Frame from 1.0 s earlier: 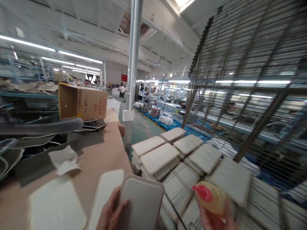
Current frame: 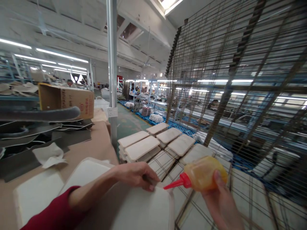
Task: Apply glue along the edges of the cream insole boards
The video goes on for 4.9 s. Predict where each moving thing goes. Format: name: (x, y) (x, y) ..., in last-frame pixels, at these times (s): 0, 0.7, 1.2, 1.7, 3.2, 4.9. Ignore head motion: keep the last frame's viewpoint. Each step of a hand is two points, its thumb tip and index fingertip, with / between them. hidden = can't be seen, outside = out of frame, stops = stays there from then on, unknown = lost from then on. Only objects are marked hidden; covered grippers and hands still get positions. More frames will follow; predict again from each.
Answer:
cream insole board: (132, 210) (112, 215) (111, 207) (112, 207) (115, 196) (119, 198)
yellow glue bottle with red nozzle: (202, 174) (203, 175) (199, 172) (198, 174) (200, 181) (185, 175)
left hand: (158, 198)/(159, 197) (144, 204)/(151, 197) (141, 187)/(145, 191) (139, 177)/(146, 182) (131, 160)/(135, 161) (130, 153)/(127, 155)
right hand: (214, 170)/(207, 164) (213, 174)/(211, 160) (207, 170)/(202, 156) (203, 174)/(200, 157) (213, 182)/(209, 168) (192, 176)/(189, 169)

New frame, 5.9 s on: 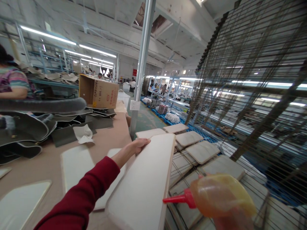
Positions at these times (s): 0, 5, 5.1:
cream insole board: (144, 182) (143, 165) (144, 167)
yellow glue bottle with red nozzle: (218, 196) (225, 189) (234, 183)
left hand: (154, 142)/(150, 143) (156, 152)/(158, 150) (156, 154)/(159, 153)
right hand: (228, 200)/(219, 182) (248, 191)/(234, 182) (252, 186)/(238, 177)

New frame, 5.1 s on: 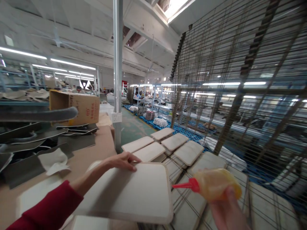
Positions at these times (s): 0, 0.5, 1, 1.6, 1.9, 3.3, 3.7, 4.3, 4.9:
cream insole board: (125, 192) (127, 197) (127, 198) (124, 195) (123, 193) (120, 201) (120, 201) (123, 204) (121, 206)
yellow glue bottle with red nozzle: (215, 185) (209, 177) (211, 183) (211, 190) (212, 193) hidden (209, 196) (202, 197) (194, 198)
left hand: (137, 172)/(143, 169) (134, 175)/(142, 171) (134, 173)/(142, 172) (132, 173)/(139, 171) (130, 171)/(138, 171) (127, 175)/(135, 169) (128, 176)/(136, 171) (129, 175)/(137, 172) (130, 171)/(135, 169)
right hand: (228, 185)/(218, 177) (219, 178)/(219, 167) (221, 186)/(220, 170) (223, 196)/(210, 172) (221, 195)/(214, 176) unknown

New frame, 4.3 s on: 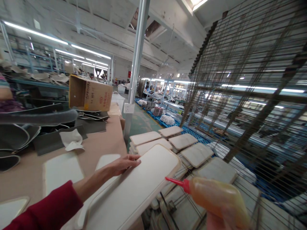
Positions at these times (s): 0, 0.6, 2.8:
cream insole board: (133, 188) (132, 189) (141, 174)
yellow glue bottle with red nozzle: (216, 200) (207, 199) (214, 195)
left hand: (141, 163)/(147, 162) (142, 160)/(146, 159) (147, 145)/(147, 146)

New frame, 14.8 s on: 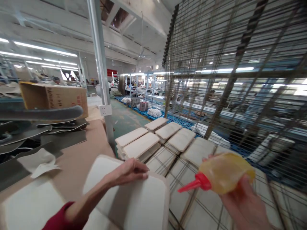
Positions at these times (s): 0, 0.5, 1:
cream insole board: (129, 199) (147, 209) (151, 220)
yellow glue bottle with red nozzle: (224, 173) (245, 181) (244, 187)
left hand: (149, 177)/(139, 183) (176, 206)/(176, 204) (187, 228)/(186, 218)
right hand: (247, 171)/(227, 158) (283, 183)/(239, 154) (276, 187)/(234, 155)

